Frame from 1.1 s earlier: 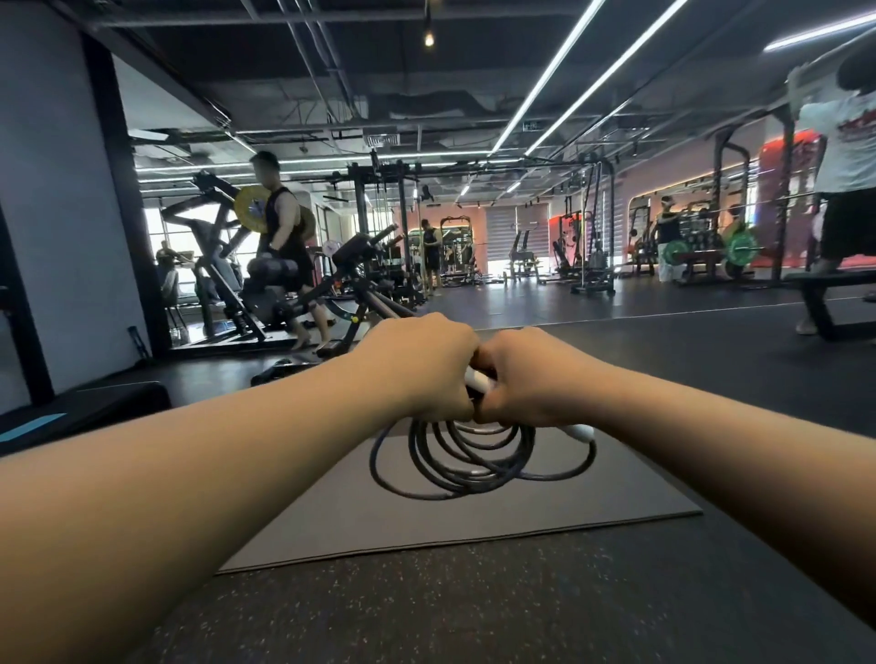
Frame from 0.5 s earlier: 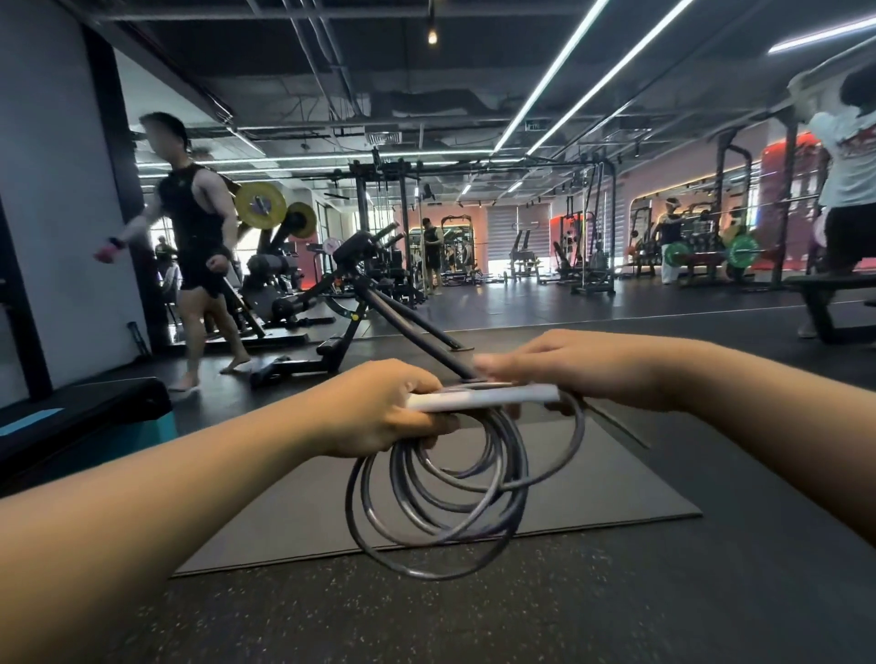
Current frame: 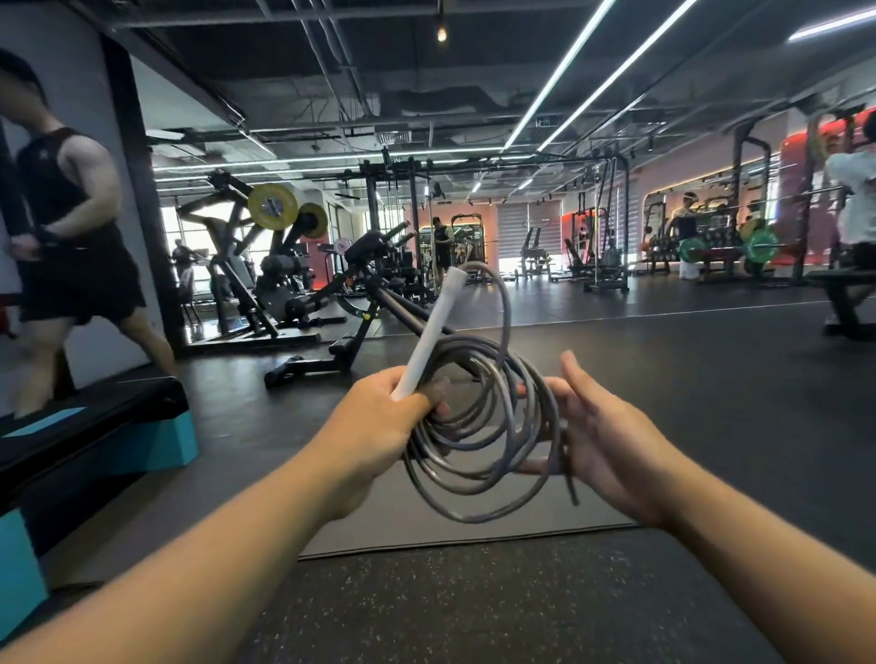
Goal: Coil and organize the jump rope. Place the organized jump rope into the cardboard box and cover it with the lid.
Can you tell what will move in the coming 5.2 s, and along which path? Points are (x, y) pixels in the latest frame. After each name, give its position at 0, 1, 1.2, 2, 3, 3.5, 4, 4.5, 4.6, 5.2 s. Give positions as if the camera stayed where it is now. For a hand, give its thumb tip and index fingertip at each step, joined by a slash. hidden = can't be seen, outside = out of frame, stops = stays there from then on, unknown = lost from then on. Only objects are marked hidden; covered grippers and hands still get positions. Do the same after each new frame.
gray jump rope with white handle: (479, 413) outside outside hidden outside outside outside stops
left hand: (448, 382)/(445, 409) outside unknown
right hand: (549, 361)/(502, 404) outside outside unknown

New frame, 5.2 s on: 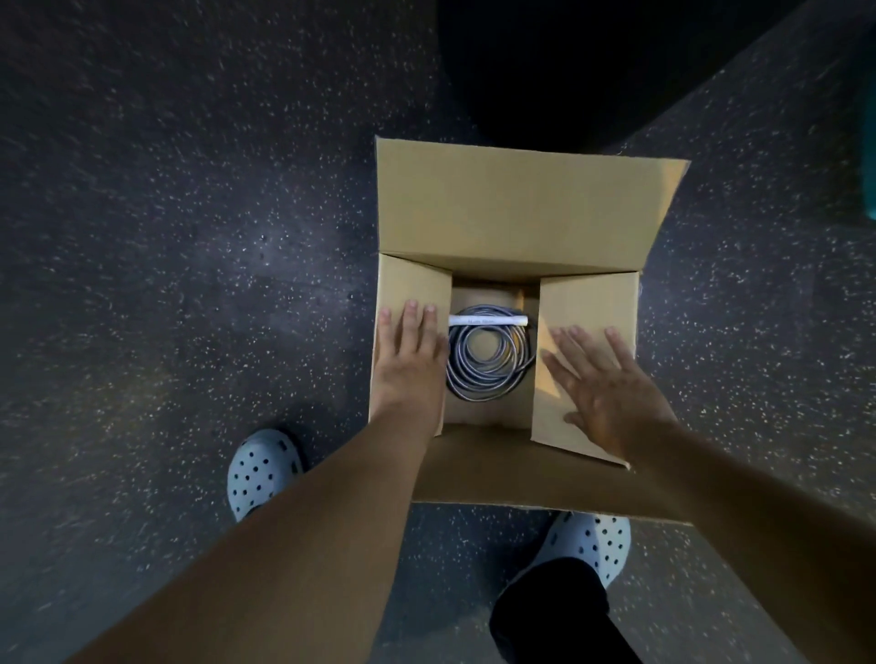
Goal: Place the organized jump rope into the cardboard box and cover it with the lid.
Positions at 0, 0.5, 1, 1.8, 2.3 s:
brown cardboard box: (504, 349) (507, 349) (513, 320) (501, 362) (501, 363)
left hand: (420, 386)/(447, 321) (526, 500)/(503, 365) (493, 369)/(505, 221) (470, 375)/(484, 329) (464, 379)/(474, 336)
right hand: (559, 406)/(547, 341) (531, 397)/(533, 320) (536, 229)/(570, 145) (523, 375)/(517, 316) (533, 382)/(522, 330)

